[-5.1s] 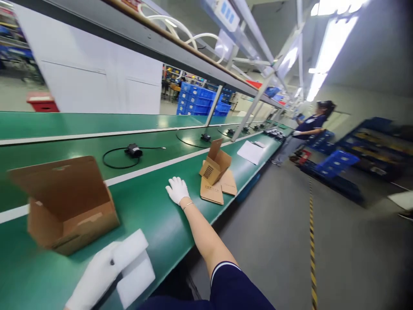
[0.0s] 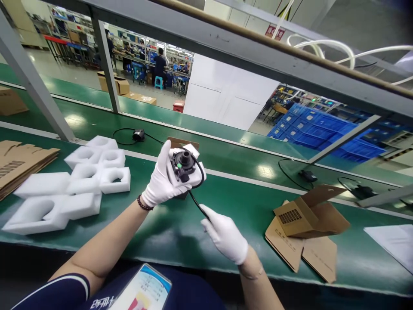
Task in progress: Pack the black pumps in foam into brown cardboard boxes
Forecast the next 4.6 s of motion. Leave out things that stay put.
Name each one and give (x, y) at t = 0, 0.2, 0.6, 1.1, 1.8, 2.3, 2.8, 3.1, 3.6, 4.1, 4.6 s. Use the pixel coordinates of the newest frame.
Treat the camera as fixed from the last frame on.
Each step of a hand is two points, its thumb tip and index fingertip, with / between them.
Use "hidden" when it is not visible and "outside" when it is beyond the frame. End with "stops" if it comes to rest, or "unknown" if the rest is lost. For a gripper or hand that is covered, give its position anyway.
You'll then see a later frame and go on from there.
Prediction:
brown cardboard box: (183, 168) (183, 168) (183, 168) (180, 171) (183, 168) (188, 166) (190, 168) (191, 166) (189, 173) (184, 175) (184, 175)
white foam insert: hidden (194, 198) (182, 199) (176, 163) (175, 174) (177, 174) (184, 174) (188, 173) hidden hidden hidden
black pump with cable: (184, 164) (195, 193) (184, 185) (175, 156) hidden hidden hidden hidden hidden hidden hidden
right hand: (208, 220)/(199, 205) (216, 208)/(218, 201) (182, 221)/(198, 175) (176, 167)/(182, 143) (183, 184)/(175, 170) (182, 170)/(183, 167) unknown

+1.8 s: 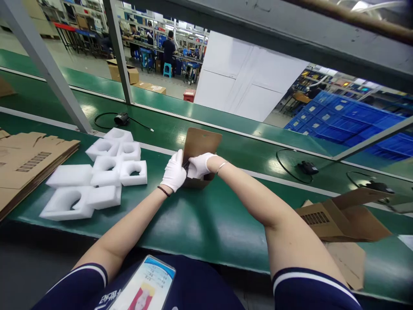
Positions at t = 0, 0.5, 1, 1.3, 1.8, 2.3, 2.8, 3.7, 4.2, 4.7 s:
brown cardboard box: (199, 164) (205, 161) (208, 164) (208, 162) (206, 169) (201, 171) (201, 171) (198, 169) (196, 167) (198, 164)
white foam insert: (192, 170) (194, 170) (201, 170) (206, 170) hidden hidden hidden hidden hidden hidden
left hand: (180, 168)/(181, 151) (184, 172)/(184, 152) (201, 179)/(204, 171) (206, 182)/(205, 172) (199, 175)/(186, 150) (198, 171)/(193, 162) (197, 182)/(195, 167) (198, 181)/(191, 174) (200, 181)/(192, 173) (197, 178)/(194, 169)
right hand: (199, 180)/(191, 165) (199, 166)/(199, 162) unknown

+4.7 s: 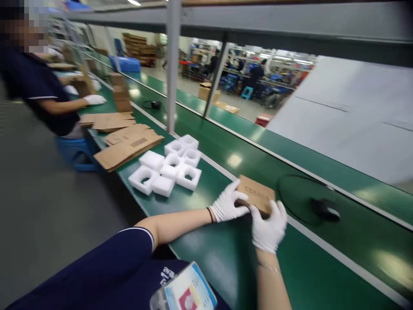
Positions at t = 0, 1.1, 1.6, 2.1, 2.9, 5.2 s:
brown cardboard box: (254, 198) (237, 148) stops
open brown cardboard box: hidden outside (412, 300) stops
foldable brown cardboard box: hidden hidden hidden outside (282, 259) (232, 203)
left hand: (247, 213)/(248, 201) (250, 225)/(251, 215) unknown
right hand: (250, 204)/(264, 199) outside outside unknown

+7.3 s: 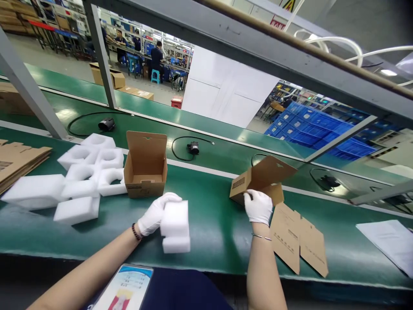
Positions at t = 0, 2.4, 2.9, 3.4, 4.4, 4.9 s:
open brown cardboard box: (260, 183) (308, 212) stops
white foam insert: (175, 226) hidden (212, 207) (197, 196) (192, 197) (173, 185)
black pump with cable: hidden (242, 185) (218, 187) (199, 189) (195, 194) (173, 179)
right hand: (247, 193)/(246, 194) (246, 188)/(225, 184) (202, 194)/(194, 181) (216, 193)/(216, 176) (210, 188)/(206, 169) (210, 207)/(209, 200)

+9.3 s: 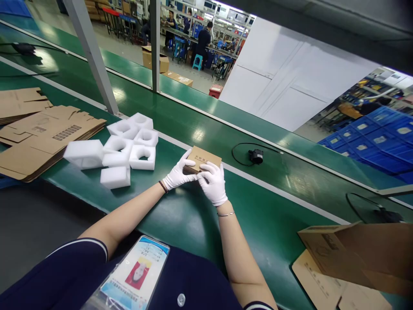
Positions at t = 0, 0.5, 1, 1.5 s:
foldable brown cardboard box: (203, 164) (203, 163) (205, 140) (199, 122)
left hand: (198, 178)/(193, 165) (198, 173)/(193, 165) (203, 151)/(208, 142) (217, 166)/(221, 150)
right hand: (198, 174)/(198, 177) (200, 174)/(199, 171) (224, 179)/(239, 167) (297, 258)/(342, 288)

